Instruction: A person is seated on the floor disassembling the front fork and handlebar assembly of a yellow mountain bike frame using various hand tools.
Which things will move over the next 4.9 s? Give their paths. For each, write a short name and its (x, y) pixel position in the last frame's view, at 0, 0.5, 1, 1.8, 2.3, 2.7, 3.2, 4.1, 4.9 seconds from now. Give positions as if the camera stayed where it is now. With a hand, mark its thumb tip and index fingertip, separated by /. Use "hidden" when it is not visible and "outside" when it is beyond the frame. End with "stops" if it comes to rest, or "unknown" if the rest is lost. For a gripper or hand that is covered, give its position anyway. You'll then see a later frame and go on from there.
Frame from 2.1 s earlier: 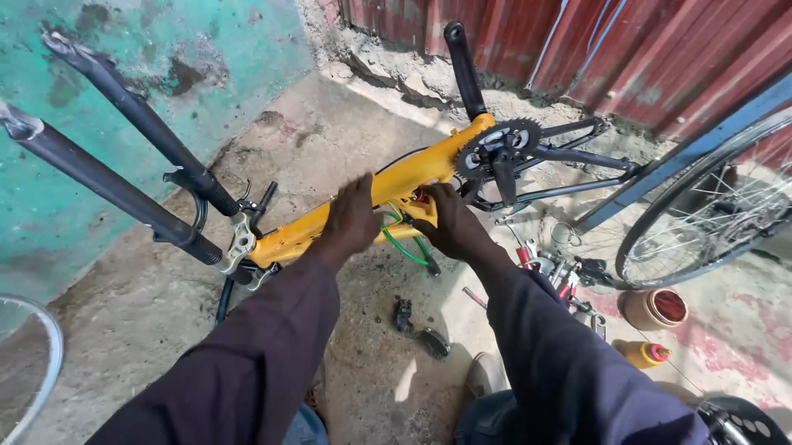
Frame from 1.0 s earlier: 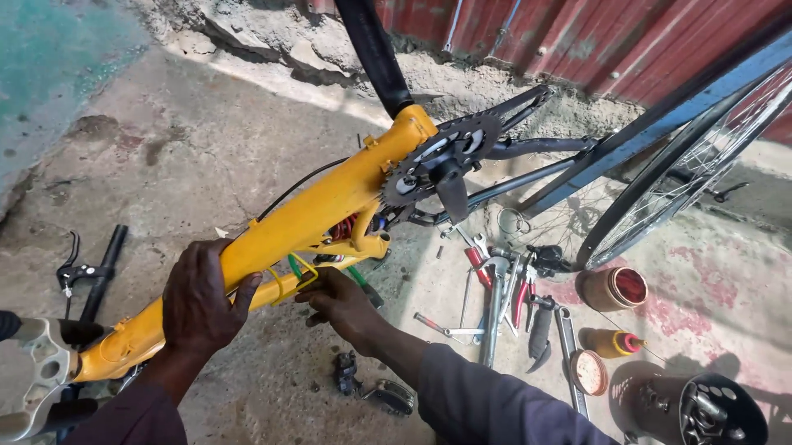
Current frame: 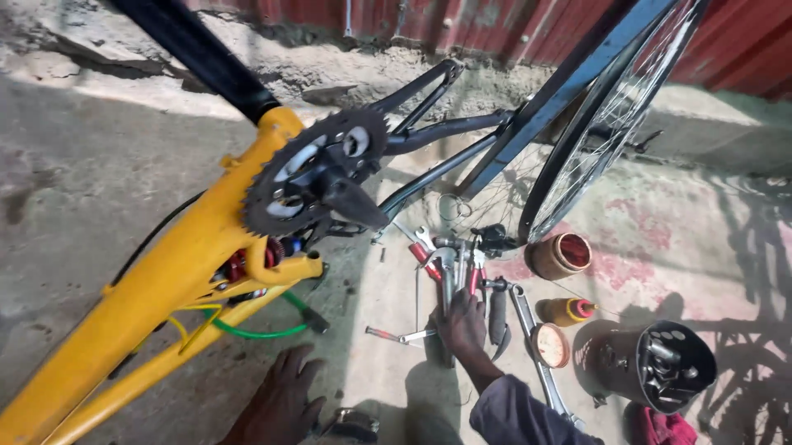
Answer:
yellow mountain bike frame with fork and handlebar: (173, 272) (173, 272) (173, 272) (173, 272) (198, 281) (215, 266) (216, 265) (96, 353) (115, 335)
small metal tool with red band: (385, 334) (385, 334) (440, 302) hidden hidden hidden hidden outside outside
left hand: (320, 405)/(323, 364) (335, 406)/(326, 387) (335, 406)/(327, 396) (132, 434)/(124, 437) (59, 342)/(130, 352) (70, 326)/(135, 310) (93, 329)/(141, 313) outside outside/(6, 432)
right hand: (436, 310)/(461, 295) (459, 310)/(444, 301) (439, 325)/(449, 324) (379, 320)/(384, 315) (186, 332)/(262, 286) (156, 279)/(289, 264) (158, 254)/(267, 231) (22, 410)/(120, 350) outside/(153, 425)

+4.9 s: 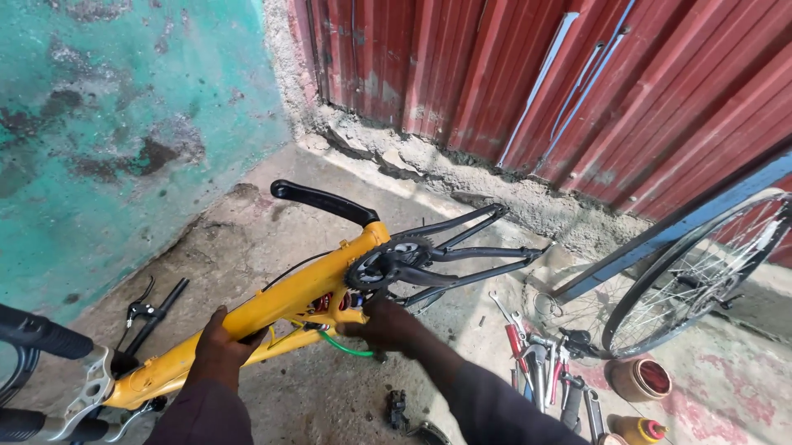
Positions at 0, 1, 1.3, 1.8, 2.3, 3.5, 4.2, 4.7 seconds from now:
yellow mountain bike frame with fork and handlebar: (287, 297) (312, 324) (326, 296) (355, 278) (346, 273) (324, 248) (358, 236) (346, 248)
left hand: (221, 299)/(229, 319) (224, 285)/(232, 293) (226, 291)/(229, 290) (271, 250)/(278, 246) (245, 238)/(270, 229) (194, 207)/(256, 177) (286, 216)/(310, 220) (258, 223)/(274, 218)
right hand: (337, 332)/(362, 325) (442, 247)/(443, 271) (466, 232)/(469, 263) (532, 241)/(538, 273) (548, 259)/(544, 291) (440, 164)/(423, 158) (419, 162)/(391, 162) (250, 108)/(282, 117)

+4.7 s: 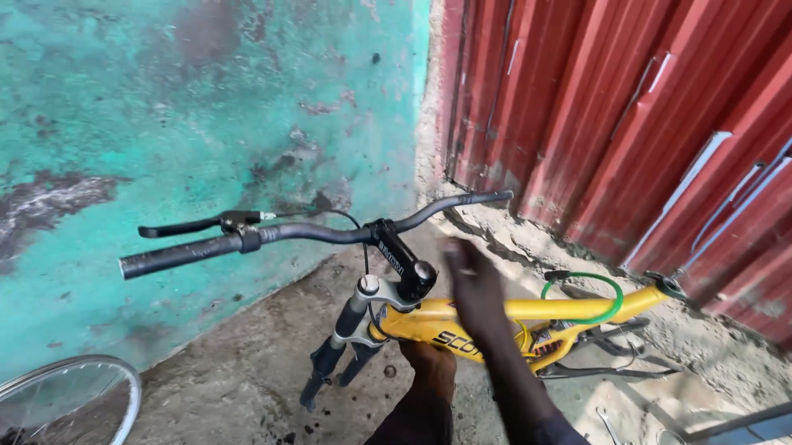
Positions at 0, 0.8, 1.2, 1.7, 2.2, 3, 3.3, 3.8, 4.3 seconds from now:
yellow mountain bike frame with fork and handlebar: (460, 340) (468, 379) (473, 413) (485, 419) (486, 421) (510, 388) (499, 407) (490, 402) (494, 421)
folding hex key multi-tool: hidden hidden hidden hidden hidden hidden outside (650, 424) (586, 433)
left hand: (400, 312)/(410, 307) (336, 379)/(359, 374) (291, 376)/(350, 363) (410, 354)/(425, 333) (437, 376)/(443, 354) (461, 399)/(484, 362) (452, 374)/(478, 350) (484, 374)/(472, 362) (455, 365)/(467, 376)
right hand: (442, 238)/(454, 238) (367, 311)/(363, 274) (381, 305)/(377, 264) (485, 432)/(489, 404) (490, 415)/(500, 398) outside outside (623, 430)/(633, 382) (562, 439)/(551, 396)

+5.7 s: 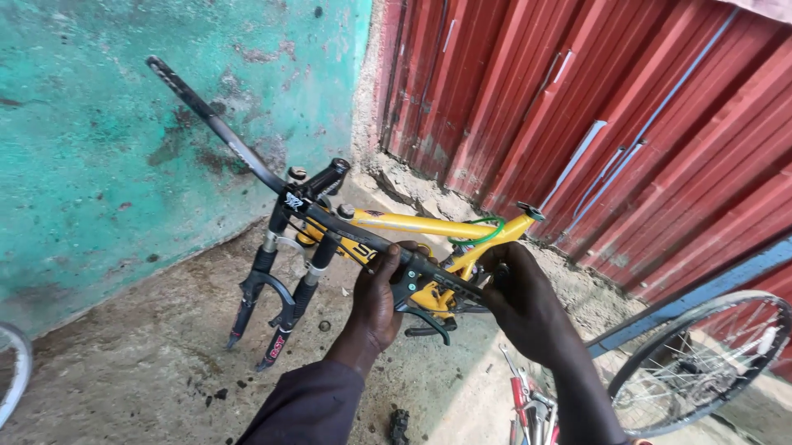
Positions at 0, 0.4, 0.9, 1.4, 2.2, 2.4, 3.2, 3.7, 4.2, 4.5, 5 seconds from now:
yellow mountain bike frame with fork and handlebar: (421, 284) (377, 251) (365, 263) (395, 256) (402, 249) (406, 254) (410, 257) (398, 248) (400, 265) (388, 253) (380, 258)
folding hex key multi-tool: (490, 272) (443, 243) (433, 274) (482, 285) (533, 285) (527, 290) (539, 296) (432, 290) (528, 301) (482, 285) (436, 291)
left hand: (393, 249)/(413, 248) (420, 266)/(417, 253) (418, 256)/(417, 247) (419, 250)/(423, 249) (425, 252)/(432, 251) (364, 232)/(402, 230) (327, 235)/(395, 226) (339, 252)/(405, 240) (322, 235)/(388, 222) (329, 249)/(405, 229) (348, 260)/(420, 245)
right hand: (487, 295)/(484, 267) (454, 210)/(436, 228) (424, 251)/(426, 256) (490, 246)/(483, 248) (552, 251)/(554, 255) (545, 271)/(543, 273) (550, 250)/(551, 253) (420, 301)/(426, 266) (536, 286)/(539, 265) (474, 297)/(475, 269) (425, 303)/(433, 279)

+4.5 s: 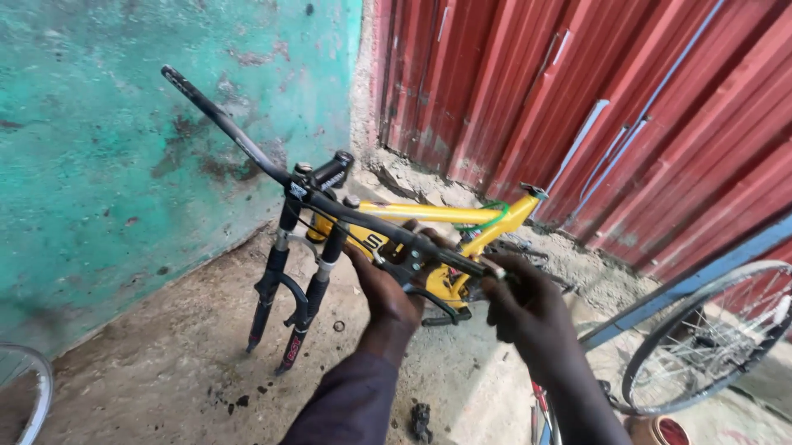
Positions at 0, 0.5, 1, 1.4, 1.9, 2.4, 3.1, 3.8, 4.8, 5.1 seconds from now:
yellow mountain bike frame with fork and handlebar: (396, 247) (388, 253) (372, 254) (376, 257) (375, 259) (372, 253) (368, 247) (366, 239) (359, 252) (361, 249)
folding hex key multi-tool: (495, 272) (449, 281) (440, 277) (445, 275) (448, 274) (436, 271) (448, 247) (409, 240) (434, 239) (425, 249)
left hand: (335, 248)/(410, 221) (355, 258)/(428, 236) (366, 256)/(428, 238) (372, 259)/(433, 241) (372, 259)/(432, 242) (366, 242)/(417, 242) (342, 241)/(400, 243) (344, 239)/(403, 238) (363, 239)/(394, 252) (367, 239)/(400, 241)
right hand: (489, 284)/(486, 256) (439, 294)/(444, 270) (440, 293)/(438, 265) (439, 278)/(438, 270) (445, 288)/(448, 267) (438, 296)/(426, 270) (446, 264)/(442, 218) (385, 188)/(396, 193) (432, 244)/(420, 226) (409, 271)/(417, 215)

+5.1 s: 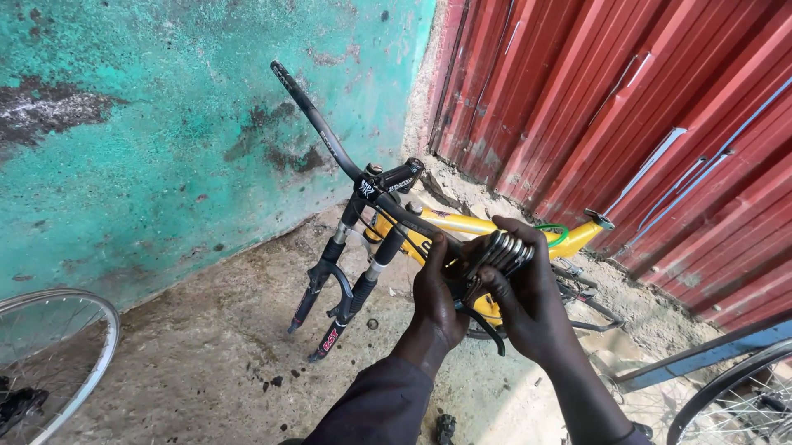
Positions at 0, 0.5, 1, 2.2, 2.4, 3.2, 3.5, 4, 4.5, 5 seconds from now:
folding hex key multi-tool: (500, 255) (496, 263) (498, 265) (477, 300) (470, 303) (484, 236) (467, 253) (468, 245) (479, 285) (525, 270)
left hand: (433, 239)/(465, 245) (473, 254)/(469, 251) (472, 251)/(473, 247) (466, 250)/(469, 244) (463, 253)/(465, 246) (452, 234)/(456, 250) (451, 234)/(454, 250) (448, 236)/(458, 253) (454, 242)/(456, 254) (462, 244)/(469, 269)
right hand: (481, 274)/(496, 222) (479, 277)/(472, 246) (482, 278)/(474, 253) (504, 298)/(466, 294) (486, 299)/(467, 299) (485, 242)/(480, 226) (441, 272)/(462, 232) (506, 242)/(464, 211) (489, 242)/(445, 258) (582, 225)/(526, 270)

